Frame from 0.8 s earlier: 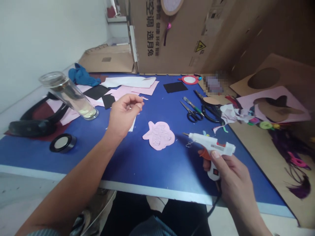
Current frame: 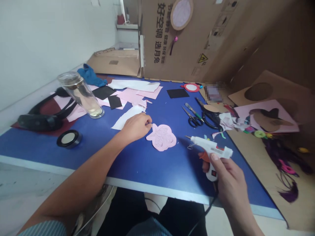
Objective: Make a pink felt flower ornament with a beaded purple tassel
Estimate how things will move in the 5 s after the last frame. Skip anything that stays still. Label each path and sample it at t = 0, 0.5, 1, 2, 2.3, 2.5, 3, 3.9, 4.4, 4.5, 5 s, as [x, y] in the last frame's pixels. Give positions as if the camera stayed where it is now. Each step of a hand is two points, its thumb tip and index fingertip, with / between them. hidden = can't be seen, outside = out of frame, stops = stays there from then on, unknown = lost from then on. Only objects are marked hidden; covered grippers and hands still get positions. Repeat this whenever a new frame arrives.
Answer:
white hot glue gun: [212, 151] [212, 152] [214, 154] [215, 155] [217, 154] [217, 154] [217, 154] [203, 147] [170, 126] [170, 126] [169, 129]
pink felt flower: [162, 138] [163, 139] [164, 139] [164, 136] [163, 136] [165, 137] [166, 133] [161, 112] [154, 98] [156, 100] [160, 107]
left hand: [149, 125]/[151, 126] [155, 127]/[161, 126] [154, 139]/[148, 137] [151, 129]/[149, 128] [149, 127]/[148, 129] [150, 128]/[150, 130] [158, 122]/[155, 117] [152, 103]/[149, 97] [145, 88]/[143, 83] [146, 90]/[144, 84] [151, 96]/[150, 92]
right hand: [209, 152]/[202, 156] [211, 151]/[203, 157] [212, 152]/[203, 158] [214, 155]/[203, 160] [216, 155]/[204, 160] [216, 155]/[204, 158] [215, 154]/[203, 158] [201, 144]/[196, 142] [167, 126]/[171, 122] [167, 128]/[170, 123] [168, 129]/[168, 124]

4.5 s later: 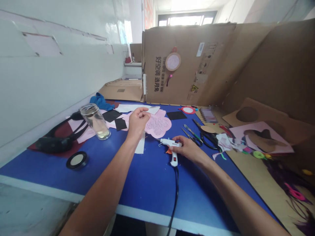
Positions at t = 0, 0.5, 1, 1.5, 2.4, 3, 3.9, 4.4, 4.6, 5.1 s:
white hot glue gun: [172, 147] [172, 150] [170, 152] [172, 152] [172, 152] [172, 152] [172, 152] [172, 152] [172, 152] [168, 153]
pink felt flower: [158, 124] [162, 130] [163, 132] [164, 132] [176, 138] [177, 137] [180, 130] [178, 137] [171, 127] [151, 119]
left hand: [149, 115]/[148, 111] [154, 120]/[153, 117] [156, 121]/[153, 118] [158, 121]/[154, 117] [171, 124]/[168, 123] [175, 127]/[171, 127] [176, 135]/[175, 134] [174, 131]/[171, 131] [165, 126]/[161, 125] [150, 123]/[143, 116]
right hand: [170, 149]/[172, 143] [171, 150]/[170, 145] [170, 151]/[170, 145] [181, 142]/[177, 136] [184, 133]/[185, 137] [184, 133]/[184, 136] [189, 130]/[189, 132] [186, 133]/[185, 134] [185, 132]/[185, 132] [163, 155]/[173, 148]

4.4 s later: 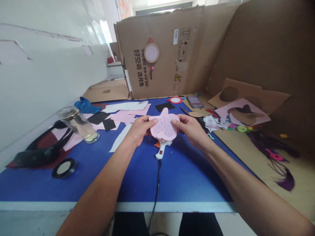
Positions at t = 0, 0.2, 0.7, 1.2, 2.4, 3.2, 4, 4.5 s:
white hot glue gun: [162, 143] [162, 143] [158, 144] [171, 148] [180, 143] [173, 125] [175, 138] [167, 144]
pink felt flower: [164, 126] [157, 118] [137, 114] [138, 121] [149, 141] [150, 134] stops
left hand: [159, 121]/[157, 122] [150, 118]/[147, 118] [137, 118]/[129, 113] [137, 125]/[132, 121] [188, 188]/[184, 178] [149, 147]/[153, 142] [145, 143]/[150, 145] [146, 142]/[151, 143]
right hand: [170, 121]/[171, 122] [171, 120]/[172, 121] [153, 147]/[164, 139] [173, 152]/[176, 139] [181, 157]/[184, 155] [169, 129]/[169, 137] [170, 145]/[172, 150] [164, 149]/[166, 154]

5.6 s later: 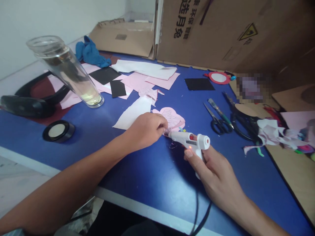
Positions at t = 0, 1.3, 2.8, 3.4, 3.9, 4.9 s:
white hot glue gun: [192, 144] [191, 143] [202, 145] [204, 142] [206, 145] [225, 142]
right hand: [185, 150]/[188, 160] [184, 149]/[188, 158] [195, 151]/[203, 164] [198, 147]/[200, 157] [198, 149]/[200, 159] [215, 147]/[213, 162]

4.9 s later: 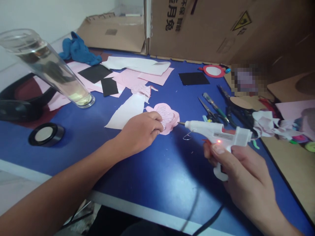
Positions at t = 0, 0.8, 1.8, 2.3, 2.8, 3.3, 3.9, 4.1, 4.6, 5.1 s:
white hot glue gun: [219, 138] [225, 136] [228, 135] [231, 133] [237, 131] [236, 130] [235, 130] [236, 128] [234, 126] [233, 126]
left hand: [156, 128]/[161, 134] [153, 126]/[159, 130] [162, 137]/[174, 132] [167, 142]/[173, 132] [170, 126]/[181, 120] [172, 132]/[180, 122] [170, 131]/[181, 121] [169, 132]/[182, 120] [161, 114]/[168, 109] [162, 123]/[169, 114]
right hand: [209, 143]/[208, 158] [214, 142]/[209, 155] [215, 141]/[211, 154] [220, 139]/[213, 153] [228, 136]/[218, 149] [226, 136]/[217, 147] [224, 134]/[215, 146] [224, 128]/[212, 140] stops

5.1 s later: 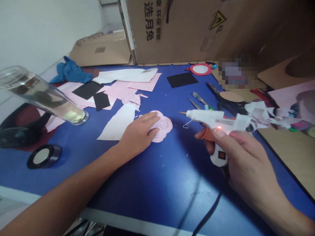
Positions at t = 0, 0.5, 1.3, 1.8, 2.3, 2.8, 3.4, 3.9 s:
white hot glue gun: [219, 126] [219, 126] [218, 126] [204, 130] [189, 145] [119, 136] [102, 130] [94, 125]
left hand: [155, 129]/[161, 119] [156, 130]/[161, 119] [155, 131]/[161, 117] [147, 122]/[143, 117] [136, 117]/[134, 118] [128, 167]/[126, 162] [98, 140]/[96, 145] [89, 137]/[93, 141]
right hand: [208, 127]/[204, 143] [208, 127]/[199, 139] [208, 128]/[200, 139] [201, 130]/[195, 135] [186, 145]/[184, 138] [126, 141]/[135, 123] [153, 122]/[156, 110] [156, 129]/[160, 119]

